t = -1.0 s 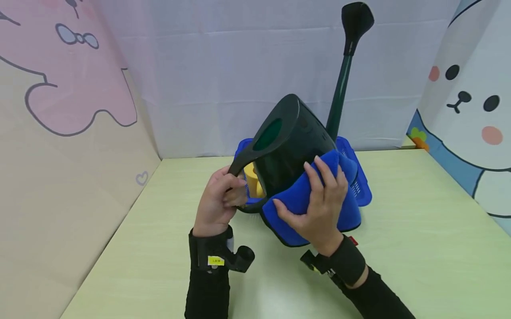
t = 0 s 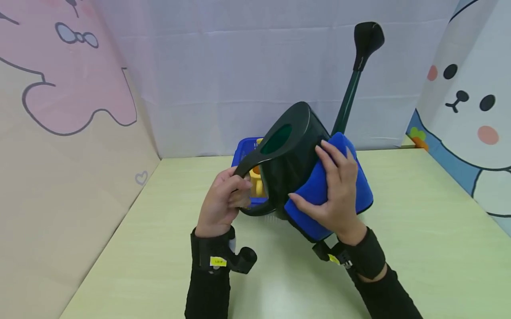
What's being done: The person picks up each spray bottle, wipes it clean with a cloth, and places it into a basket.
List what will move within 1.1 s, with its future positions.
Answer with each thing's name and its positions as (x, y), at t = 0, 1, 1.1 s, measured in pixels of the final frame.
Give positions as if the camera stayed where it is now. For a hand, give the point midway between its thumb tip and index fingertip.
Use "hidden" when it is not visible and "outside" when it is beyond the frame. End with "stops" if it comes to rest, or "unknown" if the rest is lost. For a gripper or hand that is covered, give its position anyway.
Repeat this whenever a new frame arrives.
dark green watering can: (295, 158) (307, 173) (306, 173)
left hand: (244, 186) (262, 188) (262, 187)
right hand: (304, 175) (344, 150) (347, 151)

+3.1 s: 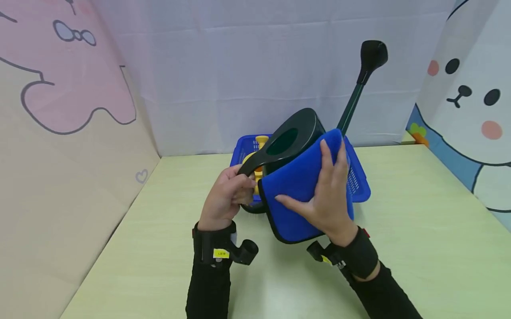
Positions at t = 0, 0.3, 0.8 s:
right hand: (302, 170) (283, 183) (313, 163)

